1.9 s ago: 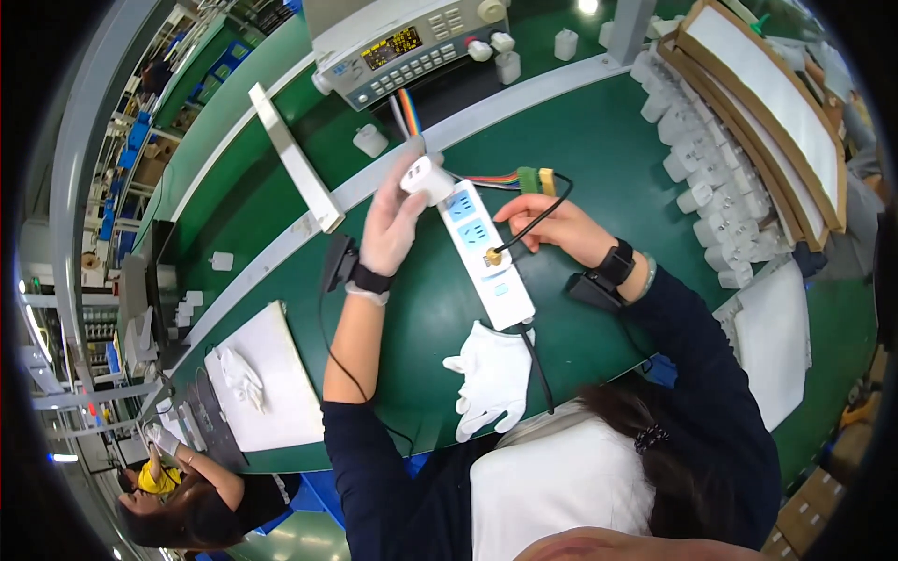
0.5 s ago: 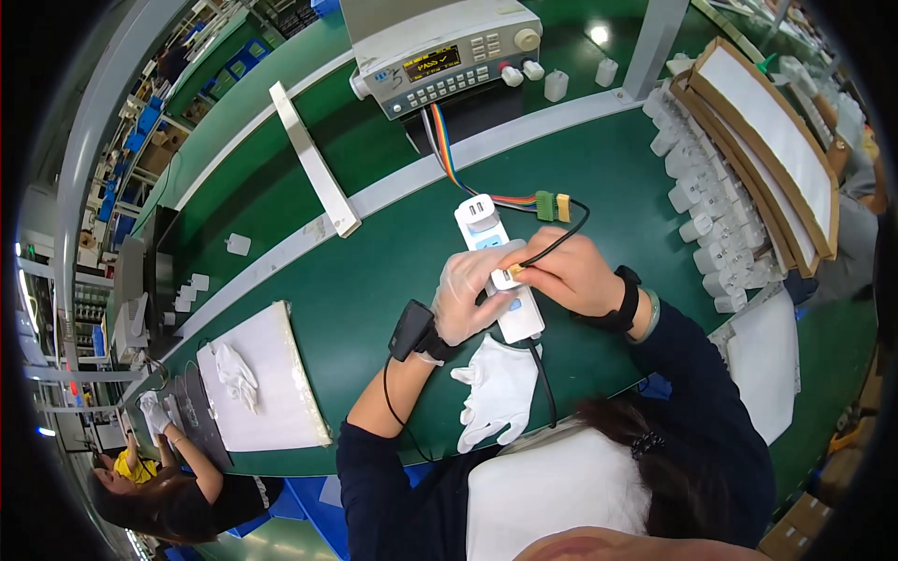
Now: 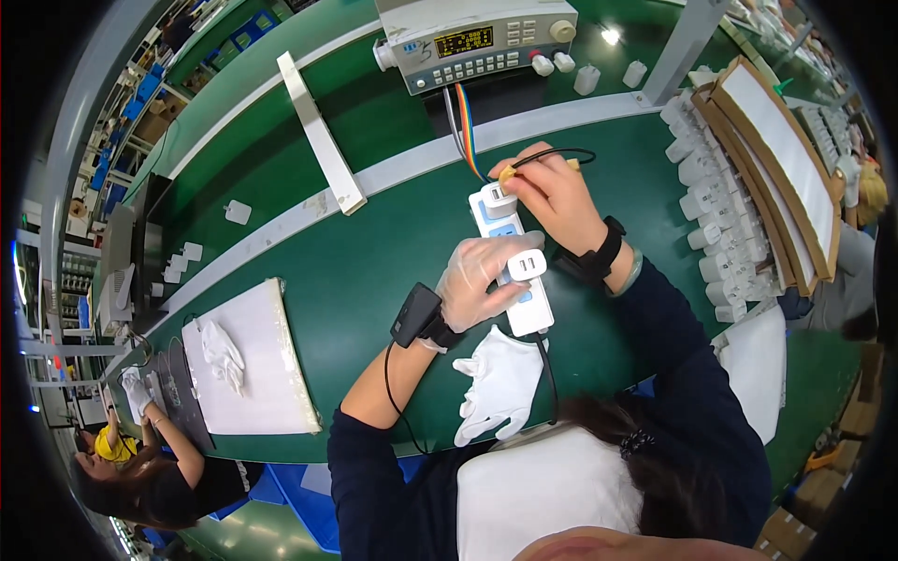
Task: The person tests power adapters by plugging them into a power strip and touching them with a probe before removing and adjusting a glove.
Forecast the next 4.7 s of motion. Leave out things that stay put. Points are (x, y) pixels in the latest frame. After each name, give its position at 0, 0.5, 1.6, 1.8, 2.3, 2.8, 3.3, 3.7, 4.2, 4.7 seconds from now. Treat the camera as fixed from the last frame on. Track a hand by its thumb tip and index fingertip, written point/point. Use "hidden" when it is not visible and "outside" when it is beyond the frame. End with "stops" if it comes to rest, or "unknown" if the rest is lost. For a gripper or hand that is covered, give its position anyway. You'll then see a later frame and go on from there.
yellow USB test plug on black cable: (507, 174) (502, 184) (502, 184) (502, 184) (502, 188) (541, 214) (536, 259) (533, 262) (533, 262) hidden
white USB power adapter: (526, 265) (399, 144) (427, 124) (427, 124) (427, 124) (427, 124) hidden hidden hidden hidden
white USB power adapter: (498, 198) (498, 198) (498, 198) (498, 198) (498, 198) (498, 198) (444, 155) (396, 138) hidden hidden
white USB power adapter: (237, 212) (237, 212) (400, 213) (516, 258) (524, 269) stops
left hand: (521, 285)/(532, 248) (413, 157)/(398, 116) (406, 230)/(399, 185) (503, 280)/(505, 228) (482, 254)/(482, 208) (500, 219)/(499, 176) (455, 176)/(438, 130) (393, 135)/(380, 105) (228, 198)/(274, 72) (275, 226)/(362, 60)
right hand: (513, 188)/(503, 180) (530, 211)/(514, 201) (537, 188)/(519, 192) (531, 198)/(513, 201) (526, 202)/(509, 197) (542, 221)/(527, 216) (535, 264)/(522, 255) (538, 223)/(523, 229) (610, 285)/(588, 290) (471, 252)/(478, 209)

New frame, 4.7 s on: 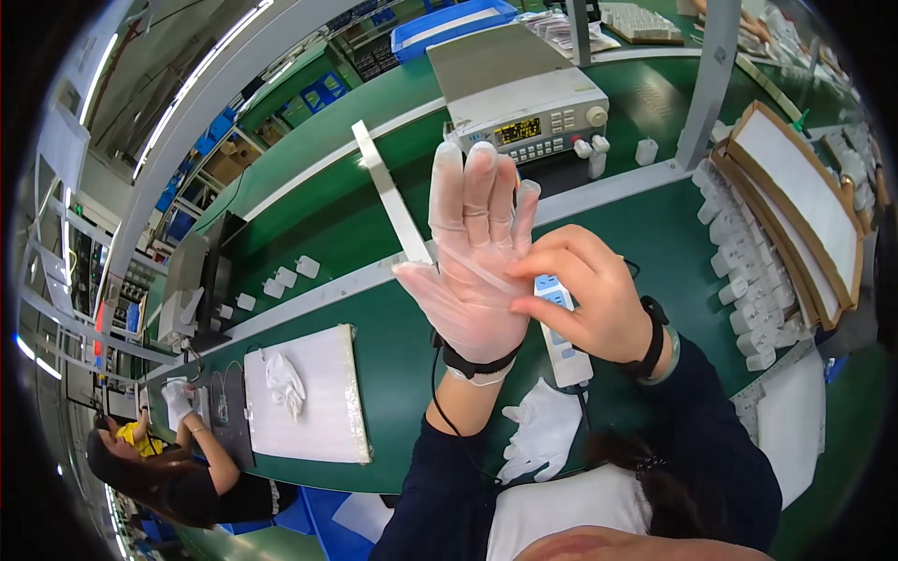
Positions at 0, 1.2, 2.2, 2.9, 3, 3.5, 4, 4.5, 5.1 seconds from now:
left hand: (377, 274)/(440, 157) (428, 305)/(473, 152) (495, 283)/(533, 161) (512, 275)/(525, 157) (508, 270)/(534, 154) (583, 297)/(609, 203) (623, 307)/(639, 213) (648, 324)/(648, 214) (639, 356)/(671, 274)
right hand: (519, 307)/(525, 273) (534, 306)/(535, 282) (540, 290)/(557, 267) (551, 282)/(551, 265) (555, 279)/(557, 258) (594, 248)/(582, 220) (653, 211)/(633, 240) (723, 215)/(675, 250) (618, 226)/(548, 202)

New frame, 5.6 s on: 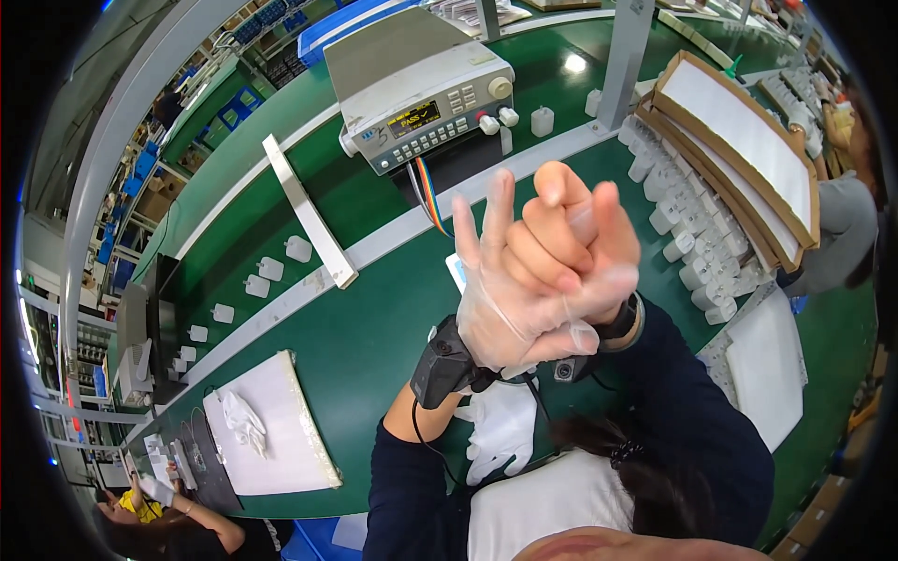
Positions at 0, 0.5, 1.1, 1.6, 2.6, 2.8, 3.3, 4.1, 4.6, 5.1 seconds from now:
bunch of white USB power adapters: (274, 268) (274, 268) (274, 268) (274, 268) (274, 268) (274, 268) (274, 268) (274, 268) (300, 241) (297, 253)
left hand: (595, 356)/(625, 272) (594, 317)/(626, 271) (586, 350)/(626, 294) (593, 365)/(634, 305) (561, 382)/(603, 318) (580, 386)/(617, 327) (561, 309)/(570, 262) (459, 228)/(463, 200) (315, 234)/(295, 226) (297, 243)/(289, 231)
right hand: (655, 161)/(571, 143) (645, 161)/(601, 167) (564, 144)/(572, 204) (600, 131)/(597, 189) (548, 147)/(537, 171) (548, 153)/(540, 185) (519, 143)/(508, 161) (662, 121)/(650, 115) (732, 144)/(729, 142) (735, 150)/(729, 145)

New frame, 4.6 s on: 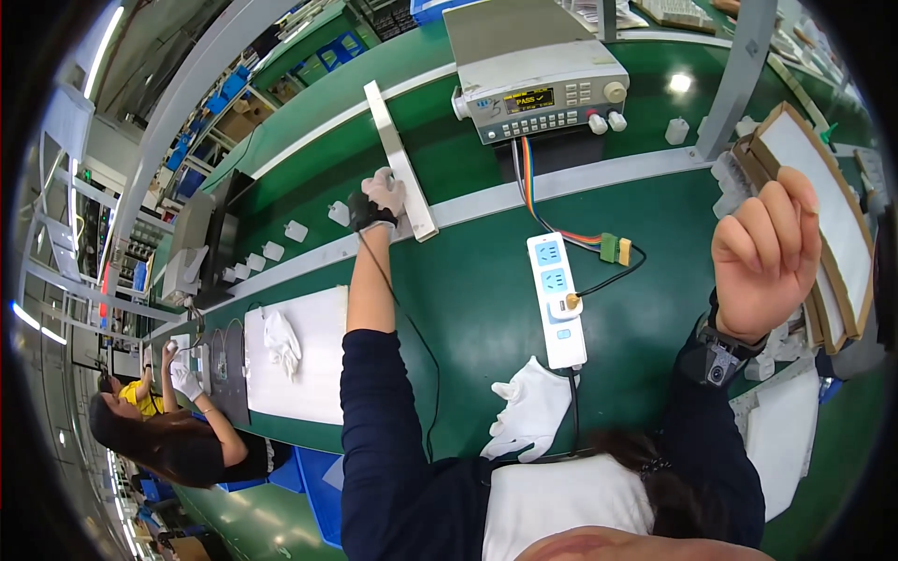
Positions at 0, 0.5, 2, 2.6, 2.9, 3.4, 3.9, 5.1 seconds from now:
yellow USB test plug on black cable: (571, 300) (571, 300) (571, 300) (571, 300) (574, 300) (565, 221) (554, 230) (554, 230)
white USB power adapter: (564, 307) (564, 307) (564, 307) (564, 307) (563, 309) (569, 306) (462, 166) (498, 164)
bunch of white USB power adapters: (387, 184) (382, 194) (309, 312) stops
white USB power adapter: (340, 213) (340, 213) (454, 191) (554, 240) stops
white USB power adapter: (296, 231) (296, 231) (296, 231) (296, 231) (296, 231) (296, 231) (296, 231) (568, 285)
left hand: (403, 180)/(384, 169) (384, 184)/(377, 172) (464, 203)/(461, 171) (544, 262)/(552, 227) (566, 328)/(581, 289) (567, 324)/(578, 291) (466, 167)/(460, 139) (558, 309)/(561, 267)
right hand: (817, 214)/(815, 210) (817, 220)/(814, 213) (630, 268)/(621, 274) (619, 279)/(610, 275) (581, 312)/(569, 297) (566, 232)/(560, 226) (588, 252)/(577, 241) (603, 235)/(585, 238)

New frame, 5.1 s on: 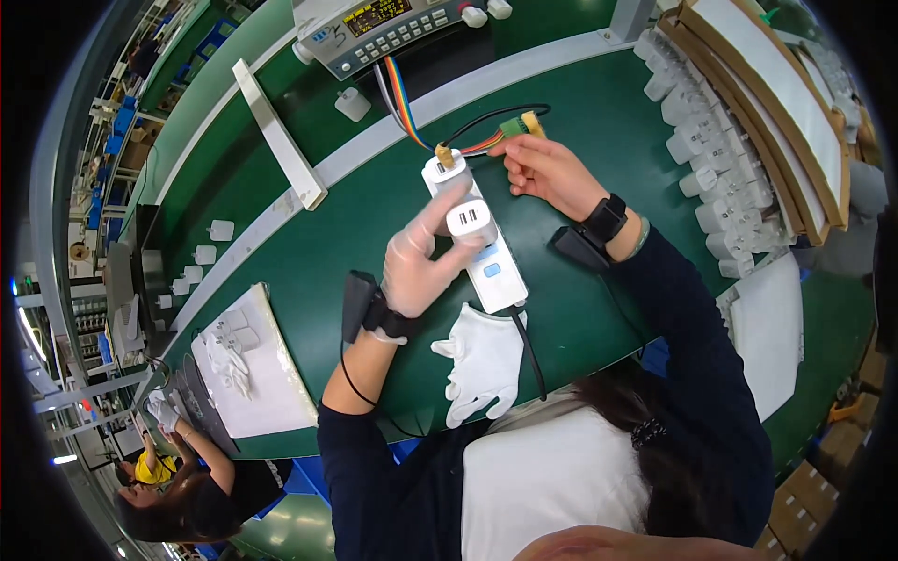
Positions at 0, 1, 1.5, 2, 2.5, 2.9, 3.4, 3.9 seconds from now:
yellow USB test plug on black cable: (445, 156) (502, 210) (491, 235) (490, 235) (490, 235) (490, 235) (484, 233) (456, 147)
white USB power adapter: (446, 170) (447, 169) (327, 119) (329, 109) stops
white USB power adapter: (470, 222) (486, 242) stops
white USB power adapter: (220, 230) (220, 230) (220, 230) (277, 189) (351, 146) (457, 175) (449, 171) (449, 171)
left hand: (478, 246)/(469, 196) (469, 183)/(457, 143) (348, 123)/(325, 89) (263, 173)/(259, 164) (365, 162)/(350, 121) (457, 187)/(464, 145) (495, 257)/(493, 208) (490, 256)/(495, 219)
right hand: (512, 146)/(493, 155) (501, 216)/(487, 209) (498, 244)/(477, 224) (508, 195)/(487, 196) (511, 185)/(491, 192) (506, 189)/(488, 197) (493, 249)/(479, 241) (456, 154)/(447, 155)

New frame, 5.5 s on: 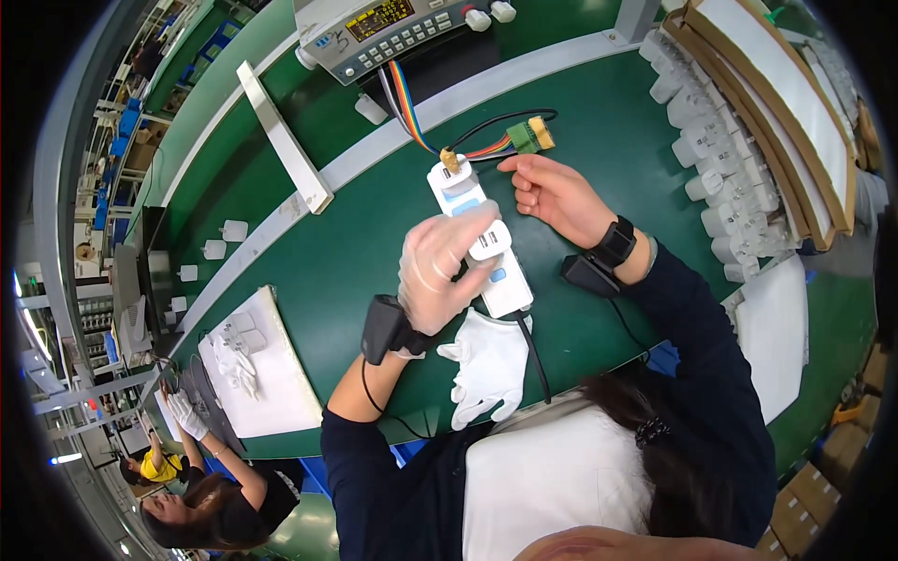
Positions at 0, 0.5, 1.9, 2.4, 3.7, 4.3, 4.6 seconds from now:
yellow USB test plug on black cable: (449, 160) (457, 156) (495, 237) (495, 237) (445, 157) (444, 167) (444, 167)
white USB power adapter: (452, 174) (452, 177) (328, 124) (328, 124) (328, 124) hidden hidden
white USB power adapter: (488, 240) (488, 246) (488, 246) (488, 246) (432, 228) (333, 132) (333, 132)
white USB power adapter: (234, 230) (234, 230) hidden (410, 162) (445, 182) stops
left hand: (485, 261)/(490, 211) (455, 193)/(430, 149) (275, 184)/(273, 180) (412, 178)/(401, 146) (458, 241)/(450, 198) (296, 142)/(293, 131) (262, 206)/(254, 205)
right hand: (526, 164)/(503, 168) (470, 165)/(463, 151) (533, 187)/(518, 193) (516, 189)/(505, 197) (461, 159)/(456, 157) (530, 183)/(510, 172) (522, 176)/(503, 175)

